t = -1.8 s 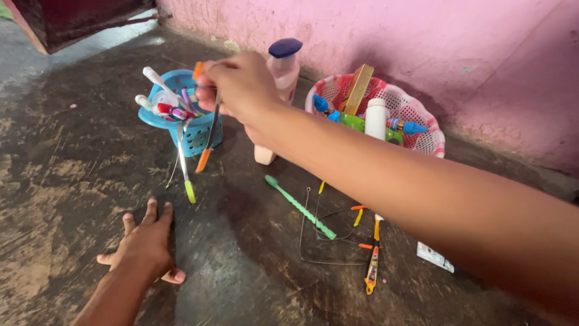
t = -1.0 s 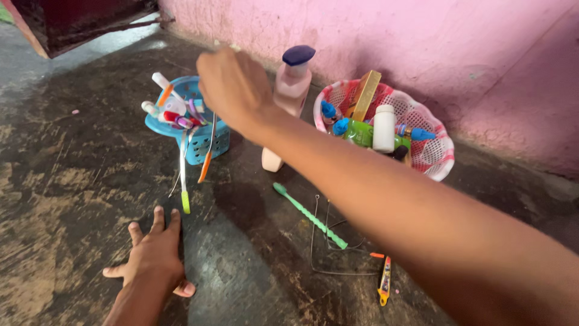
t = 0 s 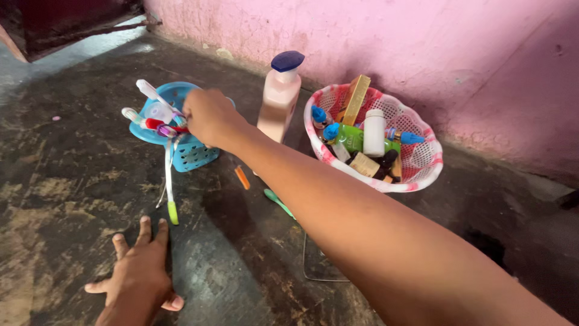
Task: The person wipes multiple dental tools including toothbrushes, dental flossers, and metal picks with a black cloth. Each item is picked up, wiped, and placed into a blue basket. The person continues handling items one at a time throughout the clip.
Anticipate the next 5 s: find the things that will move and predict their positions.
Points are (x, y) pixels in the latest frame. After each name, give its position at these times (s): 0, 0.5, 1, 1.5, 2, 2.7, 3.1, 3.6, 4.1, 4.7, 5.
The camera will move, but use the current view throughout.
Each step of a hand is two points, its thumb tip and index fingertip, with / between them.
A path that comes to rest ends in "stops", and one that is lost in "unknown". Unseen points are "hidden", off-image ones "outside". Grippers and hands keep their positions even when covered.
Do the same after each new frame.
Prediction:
steel tongue cleaner with light orange tips: (230, 158) (240, 171) (212, 152) stops
plain steel tongue cleaner: (306, 276) (306, 276) (306, 276) (306, 276) (306, 276) (380, 283) outside hidden hidden (331, 325) (330, 315)
black cloth: (486, 246) (486, 246) (486, 246) (486, 246) (483, 266) (475, 244) (482, 311) outside outside outside outside
left hand: (178, 305)/(166, 217) (179, 305)/(169, 217) (173, 291)/(156, 230) (279, 299)/(264, 281) (365, 294)/(351, 281) (380, 303)/(386, 306) (401, 319)/(388, 306) (401, 314)/(397, 297) (395, 325)/(388, 308) (368, 322)/(357, 322) outside/(391, 311)
right hand: (196, 123)/(192, 125) (198, 131)/(193, 116) (241, 293)/(197, 262) (443, 255)/(416, 230) (468, 270)/(478, 242) (489, 231)/(467, 220) (429, 294)/(407, 279) outside/(420, 312) outside/(418, 314) (426, 325)/(413, 299) outside/(412, 296)

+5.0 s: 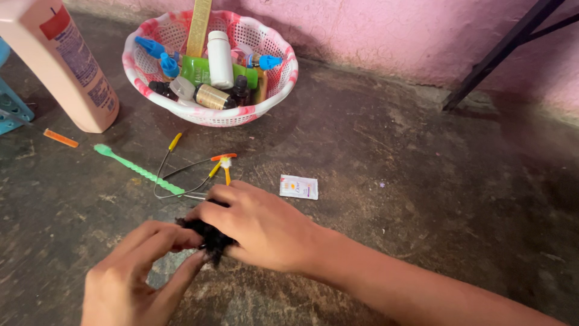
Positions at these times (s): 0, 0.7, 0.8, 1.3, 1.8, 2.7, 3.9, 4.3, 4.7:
plain steel tongue cleaner: (157, 258) (137, 234) (144, 230) (184, 165) (99, 184) (192, 166) outside outside (10, 119)
black cloth: (210, 238) (195, 252) (195, 248) (269, 250) (247, 259) (268, 177) outside outside (200, 243)
left hand: (197, 255)/(189, 239) (57, 210)/(62, 217) (43, 204)/(48, 214) (89, 233)/(153, 213) (146, 214)/(167, 195) (154, 227)/(176, 220) outside outside outside
right hand: (219, 246)/(195, 218) (215, 263)/(194, 238) (205, 266)/(190, 236) (260, 261)/(259, 249) (249, 274)/(243, 248) (266, 186)/(264, 164) outside outside (167, 268)/(171, 225)

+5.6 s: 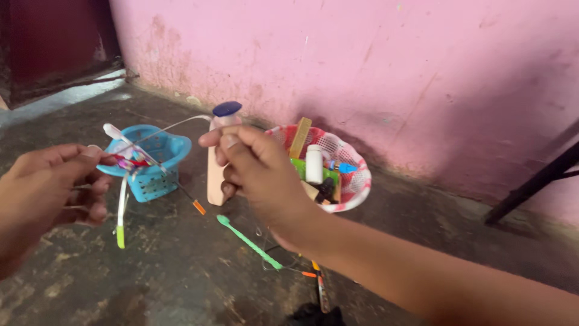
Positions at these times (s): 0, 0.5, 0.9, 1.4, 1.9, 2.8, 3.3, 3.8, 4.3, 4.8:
plain steel tongue cleaner: (192, 119) (150, 157) (163, 154) (156, 143) (163, 161) (150, 217) stops
steel tongue cleaner with yellow tips: (265, 265) (265, 265) (265, 265) (265, 265) (265, 265) (265, 265) (265, 265) (265, 265) (265, 265) (259, 304)
steel tongue cleaner with dark orange tips: (271, 256) (271, 256) (271, 256) (271, 256) (271, 256) (271, 256) (271, 256) (271, 256) (271, 256) (258, 254)
left hand: (92, 152)/(109, 170) (118, 157)/(129, 163) (118, 183)/(126, 183) (125, 229)/(130, 203) (139, 229)/(135, 199) (130, 249)/(126, 208) outside/(144, 286) outside/(229, 323) outside/(230, 282) outside/(224, 291)
right hand: (225, 138)/(204, 147) (158, 163)/(149, 169) (167, 162)/(159, 169) (160, 153)/(151, 158) (166, 171)/(154, 178) (215, 270)/(208, 250) (284, 300)/(261, 289) (356, 308)/(334, 295) (303, 283)/(305, 245) (295, 277)/(289, 265)

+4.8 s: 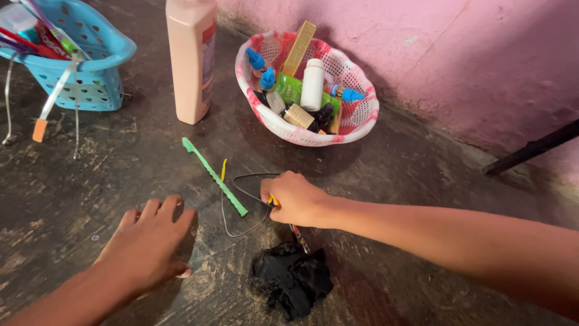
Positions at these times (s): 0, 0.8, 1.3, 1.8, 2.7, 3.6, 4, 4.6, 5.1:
black cloth: (290, 280) (290, 280) (290, 280) (290, 280) (290, 280) (289, 294) (286, 296) (214, 238) (260, 226)
green toothbrush: (215, 177) (215, 177) (215, 177) (215, 177) (230, 190) (167, 242) (178, 227) (196, 267) (196, 250)
steel tongue cleaner with yellow tips: (230, 235) outside (114, 291) (52, 315) stops
steel tongue cleaner with dark orange tips: (234, 180) (89, 212) (99, 206) (93, 201) stops
orange and black toothbrush: (296, 232) (248, 271) (221, 247) (207, 241) stops
left hand: (188, 277)/(189, 217) (176, 280)/(149, 218) (124, 258)/(104, 217) (167, 268)/(170, 185) (154, 284)/(133, 227) (176, 249)/(179, 237) (172, 237)/(185, 244) (169, 288)/(165, 296) (166, 277)/(166, 280)
right hand: (276, 211)/(270, 197) (198, 233)/(179, 223) (179, 221)/(169, 210) (245, 206)/(233, 171) (248, 237)/(234, 206) (292, 312)/(276, 251) (295, 325)/(266, 296) (241, 259)/(214, 236) (275, 229)/(250, 201)

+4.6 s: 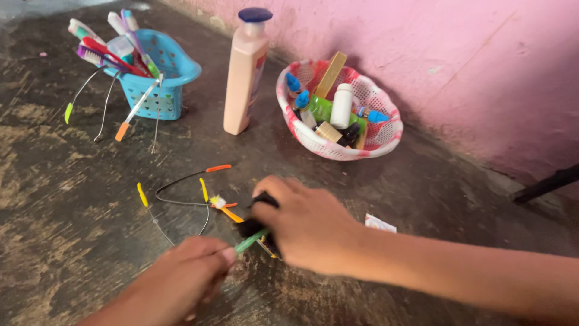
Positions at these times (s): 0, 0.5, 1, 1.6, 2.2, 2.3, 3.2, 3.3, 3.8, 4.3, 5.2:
black cloth: (261, 222) (299, 213) (331, 187) (296, 196) (290, 219) (244, 239) (349, 232) stops
green toothbrush: (246, 244) (248, 232) (232, 225) (241, 242) (221, 228) (217, 231) (197, 178) (193, 149) (168, 20) (177, 40) (180, 61)
left hand: (226, 256)/(222, 264) (223, 249)/(221, 253) (202, 249)/(205, 247) (222, 264)/(212, 278) (208, 240)/(210, 259) (206, 242)/(207, 256) (159, 210)/(173, 206) (158, 195)/(172, 193) (113, 64)/(135, 84) (119, 92)/(157, 115) (196, 234)/(185, 227)
right hand: (283, 237)/(264, 216) (313, 212)/(295, 188) (331, 184)/(314, 169) (306, 205)/(278, 193) (304, 237)/(277, 210) (275, 259)/(238, 232) (271, 151)/(256, 137) (238, 111)/(217, 106) outside (181, 26)/(183, 21) (193, 85)/(190, 47)

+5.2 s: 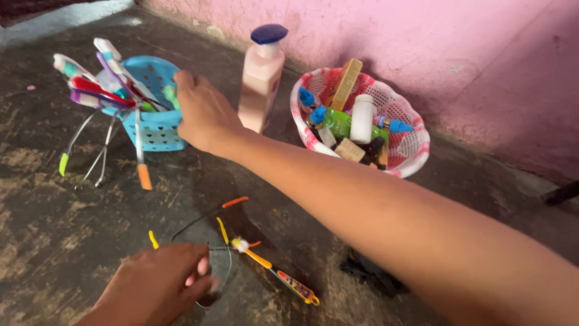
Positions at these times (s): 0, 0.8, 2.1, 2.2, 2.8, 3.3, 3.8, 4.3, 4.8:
black cloth: (371, 273) (387, 251) (344, 265) (336, 262) (336, 261) (318, 234) (282, 292) (307, 292) (318, 254)
green toothbrush: (170, 96) (183, 109) stops
steel tongue cleaner with yellow tips: (206, 303) (215, 297) (306, 260) (280, 276) (329, 288) (283, 235) (298, 181) (292, 269) (301, 293)
left hand: (202, 286)/(189, 276) outside/(211, 276) outside/(248, 324) (254, 310)/(252, 301) (296, 288)/(301, 291) (260, 262)/(261, 285) (214, 235)/(220, 261) (317, 244)/(310, 282) (324, 288)/(321, 298)
right hand: (186, 118)/(180, 77) (360, 317)/(339, 272) (352, 296)/(335, 245) (356, 300)/(332, 250) (362, 268)/(342, 243) (344, 240)/(314, 213) (292, 263)/(277, 251) (325, 295)/(305, 263) (336, 279)/(321, 241)

